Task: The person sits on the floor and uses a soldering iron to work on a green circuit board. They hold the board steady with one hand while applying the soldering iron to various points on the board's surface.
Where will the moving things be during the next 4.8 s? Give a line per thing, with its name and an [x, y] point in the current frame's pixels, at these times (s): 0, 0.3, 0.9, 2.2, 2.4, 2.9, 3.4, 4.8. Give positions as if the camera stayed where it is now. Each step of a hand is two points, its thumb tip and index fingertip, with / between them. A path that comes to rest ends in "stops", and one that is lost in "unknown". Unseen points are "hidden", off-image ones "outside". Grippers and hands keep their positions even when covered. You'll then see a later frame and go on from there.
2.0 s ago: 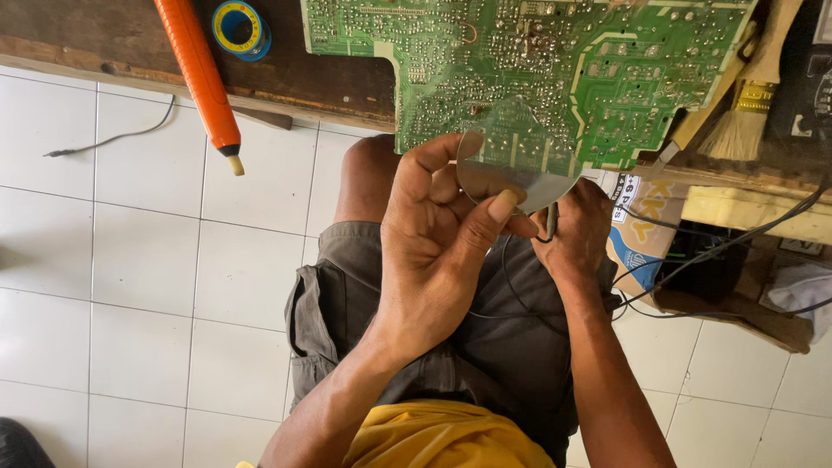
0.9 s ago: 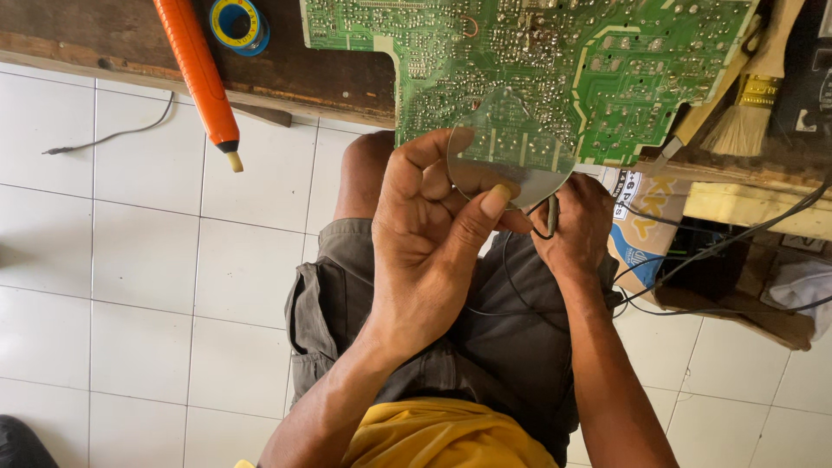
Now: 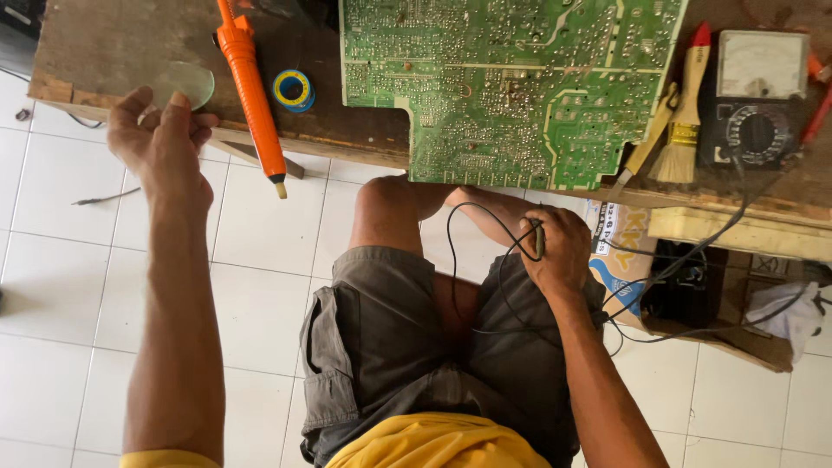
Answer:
round glass magnifying lens: [183, 88] [188, 69] stops
grey multimeter probe: [538, 239] [546, 248] [493, 329] [576, 234] [565, 184] [547, 174] [540, 178] [536, 181]
black multimeter probe: hidden hidden [477, 308] [418, 229] [440, 205] [448, 195] [449, 198] [452, 204]
left hand: [178, 97]/[152, 91] [176, 78]/[150, 84] [454, 299]/[480, 254] [447, 200]/[436, 162] [473, 180]/[462, 141] [468, 181]/[462, 154] [470, 180]/[467, 157] [469, 185]/[471, 162]
right hand: [528, 225]/[526, 220] [530, 226]/[532, 220] [460, 294]/[460, 280] [549, 213]/[542, 190] [534, 168]/[533, 151] [513, 152]/[516, 139] [511, 155]/[512, 141] [500, 160]/[501, 148]

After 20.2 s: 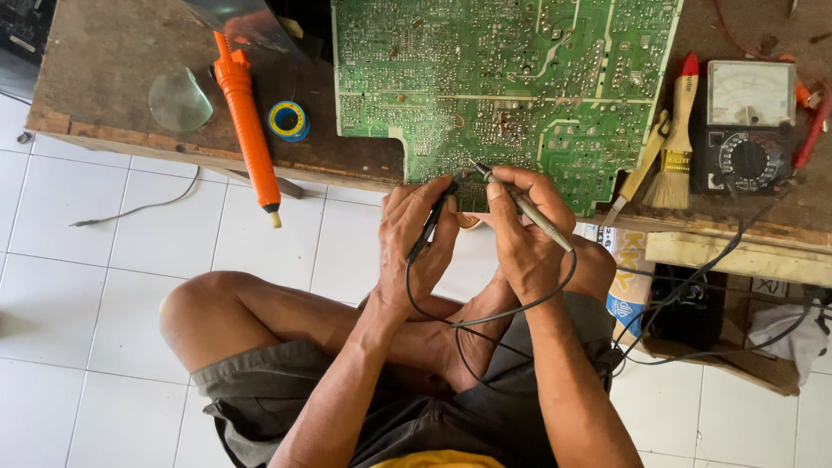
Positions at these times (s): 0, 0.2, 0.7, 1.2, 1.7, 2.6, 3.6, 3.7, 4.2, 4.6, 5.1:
grey multimeter probe: [526, 208] [529, 208] [529, 208] [523, 208] [524, 205] [522, 211] [522, 210] [522, 211] [585, 253] [606, 275] [586, 275]
black multimeter probe: [432, 221] [434, 220] [435, 222] [432, 219] [434, 217] [429, 222] [433, 219] [433, 220] [432, 229] [427, 261] [414, 252]
left hand: [451, 200]/[450, 180] [451, 201]/[452, 179] [454, 202]/[454, 181] [453, 197]/[455, 177] [454, 194]/[456, 174] [450, 199]/[450, 179] [454, 196]/[455, 176] [453, 195]/[455, 176] [450, 209]/[451, 188] [441, 245]/[439, 224] [430, 233]/[426, 210]
right hand: [500, 186]/[500, 172] [500, 186]/[499, 172] [499, 187]/[499, 175] [492, 186]/[493, 172] [492, 183]/[492, 173] [493, 186]/[493, 173] [493, 183]/[493, 172] [493, 183]/[493, 172] [567, 218]/[568, 192] [591, 242]/[614, 220] [570, 245]/[587, 223]

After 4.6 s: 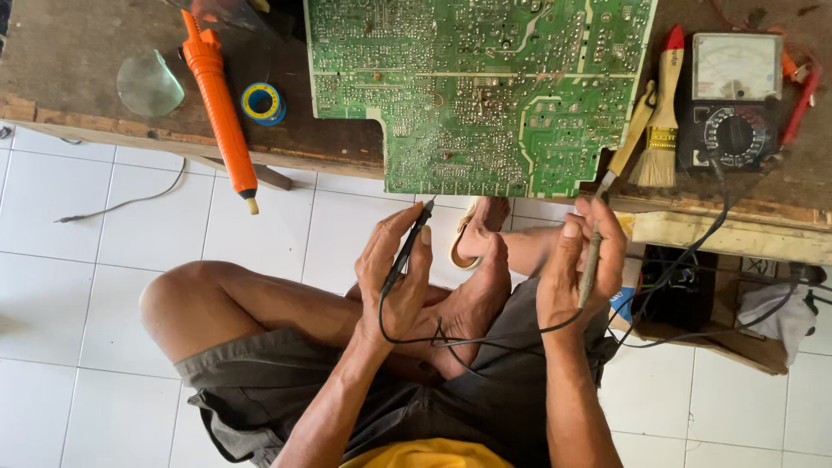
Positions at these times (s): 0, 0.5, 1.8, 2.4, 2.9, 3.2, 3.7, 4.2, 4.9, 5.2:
grey multimeter probe: [591, 257] [570, 258] [521, 278] [529, 268] [517, 265] [519, 265] [519, 266] [523, 268] [547, 253] [524, 219]
black multimeter probe: [408, 246] [395, 237] [429, 340] [429, 244] [433, 232] stops
left hand: [422, 229]/[419, 208] [411, 218]/[406, 194] [460, 314]/[468, 292] [455, 225]/[444, 190] [461, 209]/[446, 182] stops
right hand: [576, 224]/[598, 200] [554, 227]/[571, 204] [507, 273]/[507, 261] [511, 253]/[517, 232] [499, 253]/[501, 235] [501, 252]/[502, 234] [500, 252]/[502, 234] [503, 254]/[507, 234] [521, 246]/[535, 220] [492, 194]/[500, 182]

